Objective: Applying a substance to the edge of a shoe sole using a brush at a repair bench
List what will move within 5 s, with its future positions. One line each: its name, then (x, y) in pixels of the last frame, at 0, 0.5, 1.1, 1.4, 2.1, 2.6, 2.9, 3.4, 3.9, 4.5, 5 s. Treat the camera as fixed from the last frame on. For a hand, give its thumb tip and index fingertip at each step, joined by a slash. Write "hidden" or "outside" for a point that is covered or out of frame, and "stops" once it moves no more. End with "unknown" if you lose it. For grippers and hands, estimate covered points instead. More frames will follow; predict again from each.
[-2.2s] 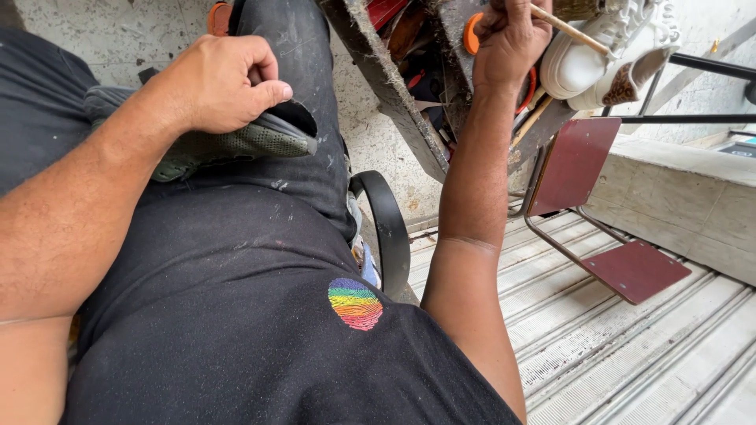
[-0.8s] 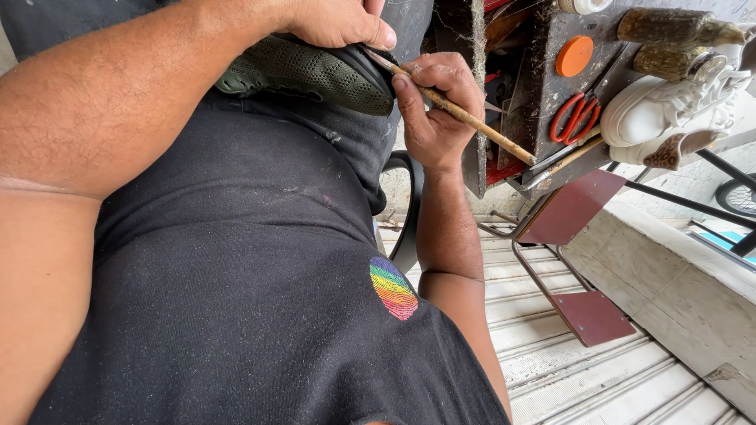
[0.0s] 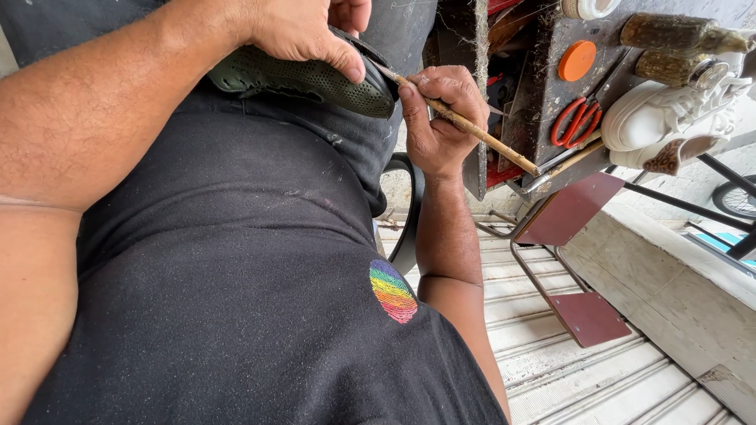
dark green sneaker: (289, 73) (281, 86) (289, 93) (288, 96) (283, 85) stops
wooden-handled brush: (449, 114) (447, 115) (443, 101) (442, 116) (441, 121) (440, 119) (448, 105) (442, 103) (441, 100) (438, 103) (446, 88)
left hand: (357, 77)/(354, 32) (355, 106)/(349, 44) (358, 104)/(347, 57) (357, 109)/(348, 55) (360, 114)/(346, 60) (367, 110)/(347, 56) (366, 110)/(346, 59) stops
right hand: (407, 81)/(421, 91) (399, 82)/(415, 89) (393, 73)/(407, 79) (394, 82)/(408, 92) (394, 89)/(410, 100) (386, 83)/(403, 93) (395, 82)/(413, 87) (400, 84)/(416, 89) (396, 81)/(414, 87) (388, 78)/(405, 87) (384, 66)/(399, 75)

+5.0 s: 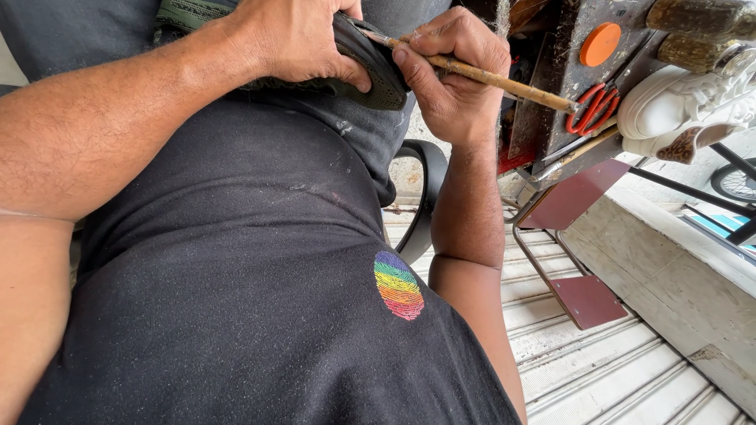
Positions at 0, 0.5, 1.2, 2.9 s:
dark green sneaker: (283, 65) (285, 72) (281, 58) outside
wooden-handled brush: (464, 70) (475, 38) (524, 91) outside
left hand: (369, 87)/(352, 31) (372, 80)/(359, 35) (368, 82)/(349, 30) outside
right hand: (398, 44)/(413, 54) (394, 18)/(411, 40) (441, 84)/(460, 92) (344, 48)/outside

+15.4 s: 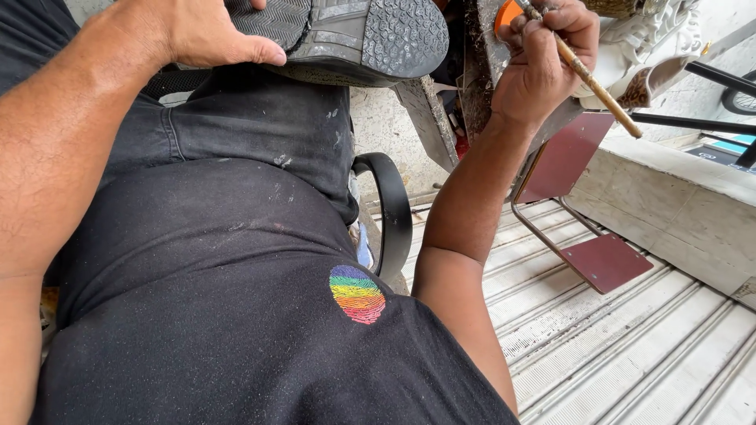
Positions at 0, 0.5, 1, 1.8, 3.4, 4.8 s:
dark green sneaker: hidden hidden (328, 46) hidden (331, 35) (349, 15)
wooden-handled brush: (569, 57) (563, 49) (500, 33) (566, 45) (499, 64) (338, 97)
right hand: (534, 25)/(549, 27) (519, 17)/(531, 15) (451, 0)/(456, 14) (522, 3)/(528, 10) (464, 30)/(451, 42) (285, 62)/(287, 71)

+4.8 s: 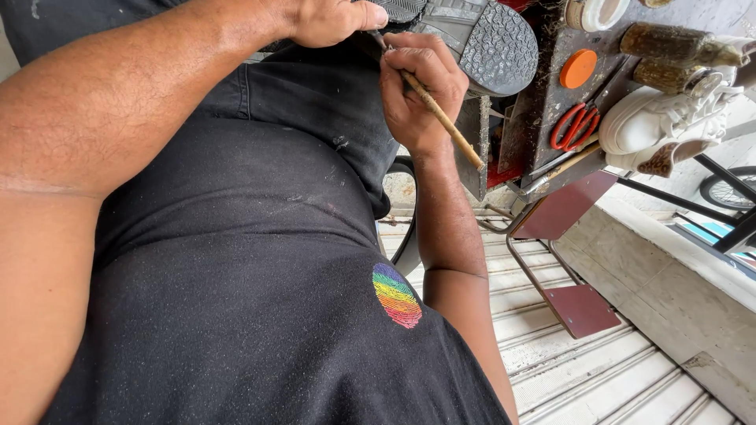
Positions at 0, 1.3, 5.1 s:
dark green sneaker: (431, 24) (444, 11) hidden
wooden-handled brush: (425, 98) (497, 55) (550, 116)
left hand: (364, 41)/(344, 29) (398, 30)/(381, 13) unknown
right hand: (386, 53)/(387, 62) (451, 12)/(457, 27) (520, 116)/(538, 109)

